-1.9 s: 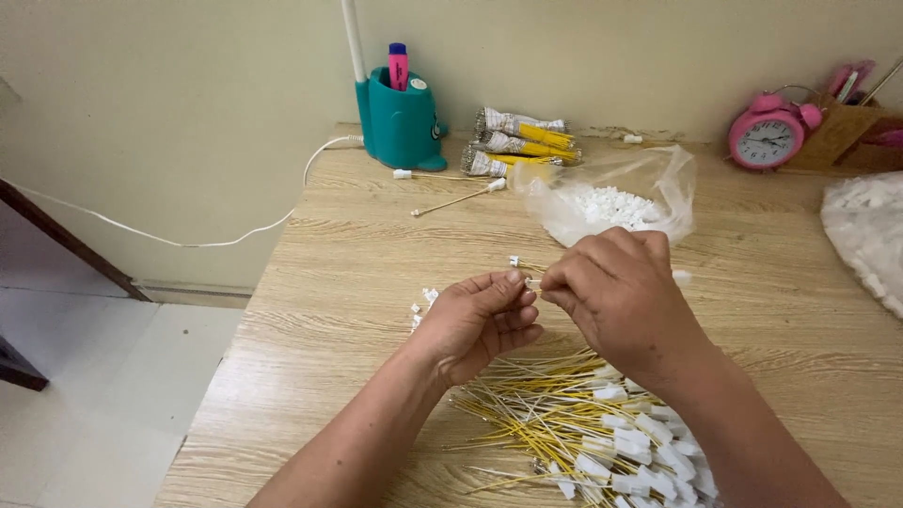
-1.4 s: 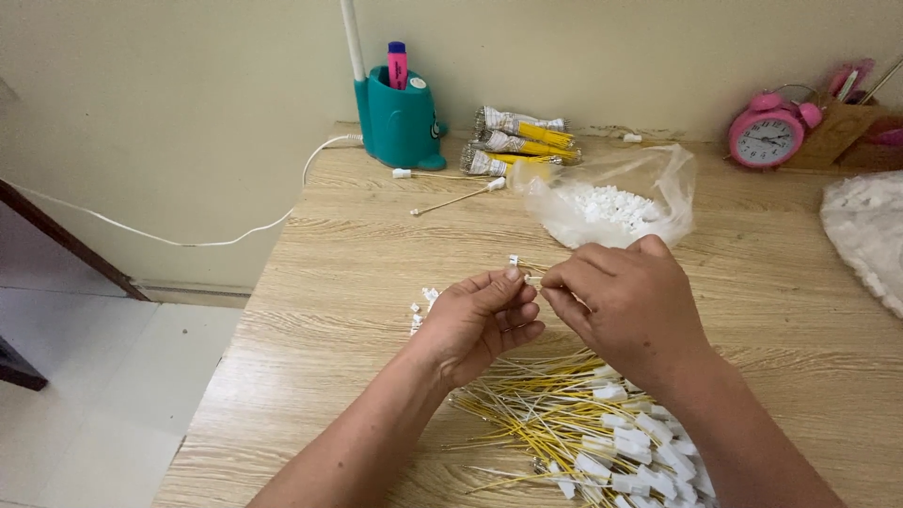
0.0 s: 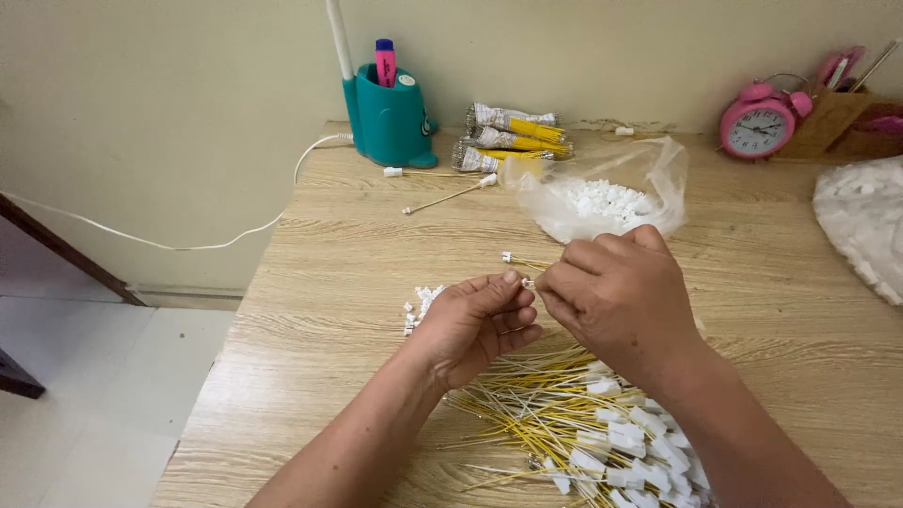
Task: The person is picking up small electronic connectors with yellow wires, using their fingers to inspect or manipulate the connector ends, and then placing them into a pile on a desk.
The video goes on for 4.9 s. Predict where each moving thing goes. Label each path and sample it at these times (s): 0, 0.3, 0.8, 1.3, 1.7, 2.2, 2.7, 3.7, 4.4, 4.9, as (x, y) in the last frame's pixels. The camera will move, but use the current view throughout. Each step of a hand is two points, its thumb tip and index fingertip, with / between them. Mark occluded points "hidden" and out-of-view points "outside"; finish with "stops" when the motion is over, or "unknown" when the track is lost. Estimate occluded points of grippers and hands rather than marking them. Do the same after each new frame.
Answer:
left hand: (516, 276)/(526, 285) (513, 276)/(525, 282) (514, 279)/(527, 285) (512, 278)/(525, 284) (510, 280)/(524, 287) (511, 280)/(527, 286) (515, 279)/(528, 286) (510, 274)/(519, 273) stops
right hand: (538, 282)/(563, 294) (539, 281)/(562, 295) (532, 281)/(559, 294) (540, 280)/(561, 297) (539, 281)/(564, 300) (536, 282)/(564, 299) (542, 282)/(570, 298) (541, 278)/(557, 295) (537, 278)/(537, 282) (540, 280)/(549, 284)

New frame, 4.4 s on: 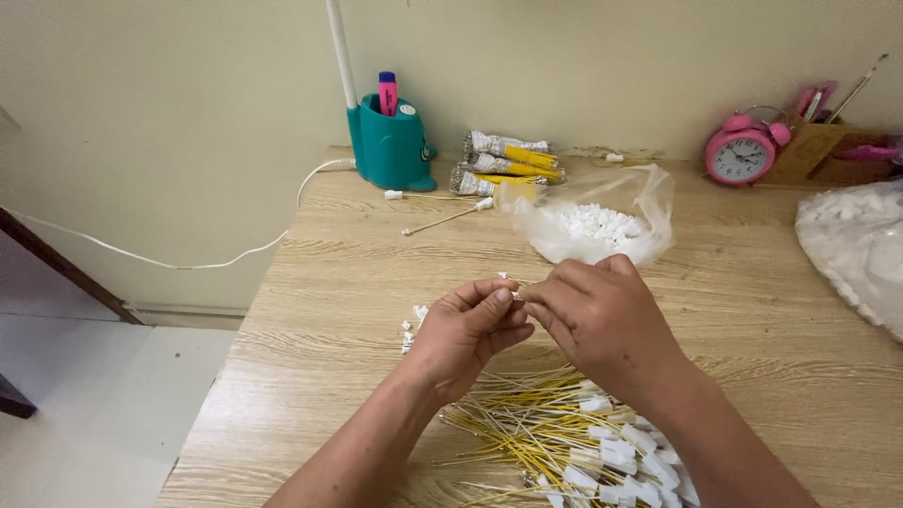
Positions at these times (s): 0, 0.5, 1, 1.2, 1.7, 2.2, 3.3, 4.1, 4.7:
right hand: (529, 297)/(529, 301) (531, 299)/(540, 304) (532, 297)/(542, 299) (535, 296)/(544, 297) (530, 300)/(533, 299) (537, 294)/(540, 296) (533, 294)/(546, 303) (540, 299)/(550, 307) (540, 298)/(550, 311)

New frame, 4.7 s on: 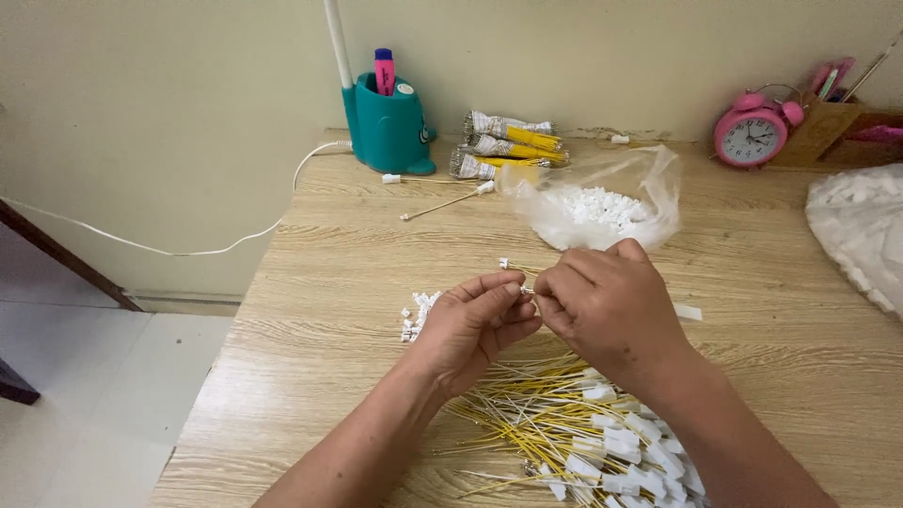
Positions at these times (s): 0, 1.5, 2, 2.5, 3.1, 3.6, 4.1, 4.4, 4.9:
yellow and white wire pair with white plug: (536, 294) (538, 294) (538, 295) (533, 294) (559, 269) (572, 264) (560, 263) stops
left hand: (515, 289)/(521, 278) (518, 289)/(524, 279) (515, 288)/(521, 279) (524, 291)/(528, 281) (484, 270)/(493, 262) (487, 273)/(491, 267) (478, 266)/(480, 263) stops
right hand: (544, 285)/(555, 299) (545, 285)/(547, 296) (546, 284)/(548, 298) (533, 288)/(548, 301) (586, 286)/(585, 282) (628, 260)/(611, 255) (625, 257)/(603, 255) (620, 268)/(597, 256) (613, 243)/(617, 277)

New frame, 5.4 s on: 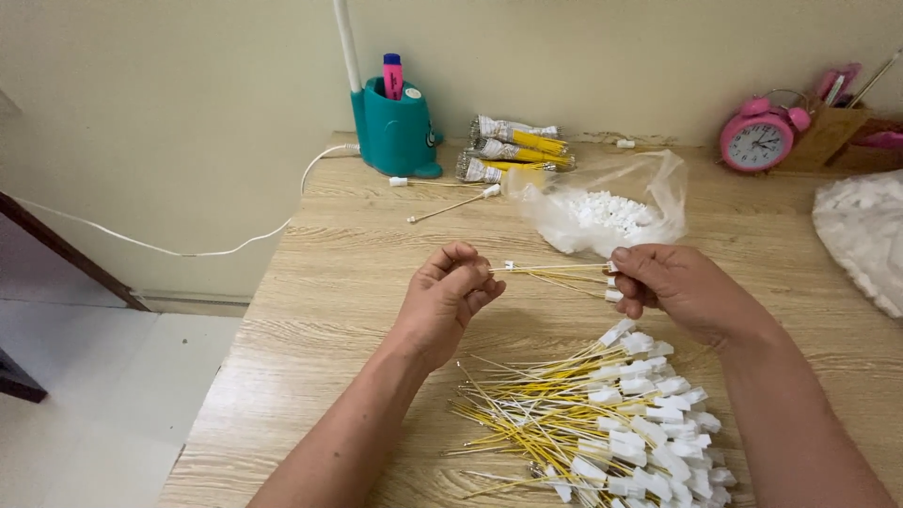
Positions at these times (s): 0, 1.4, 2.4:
yellow and white wire pair with white plug: (556, 267) (567, 281) hidden
left hand: (485, 269)/(470, 260) (494, 280)/(501, 274) (535, 304)/(549, 295)
right hand: (614, 255)/(620, 286) (604, 341)/(592, 340) (660, 262)/(645, 257)

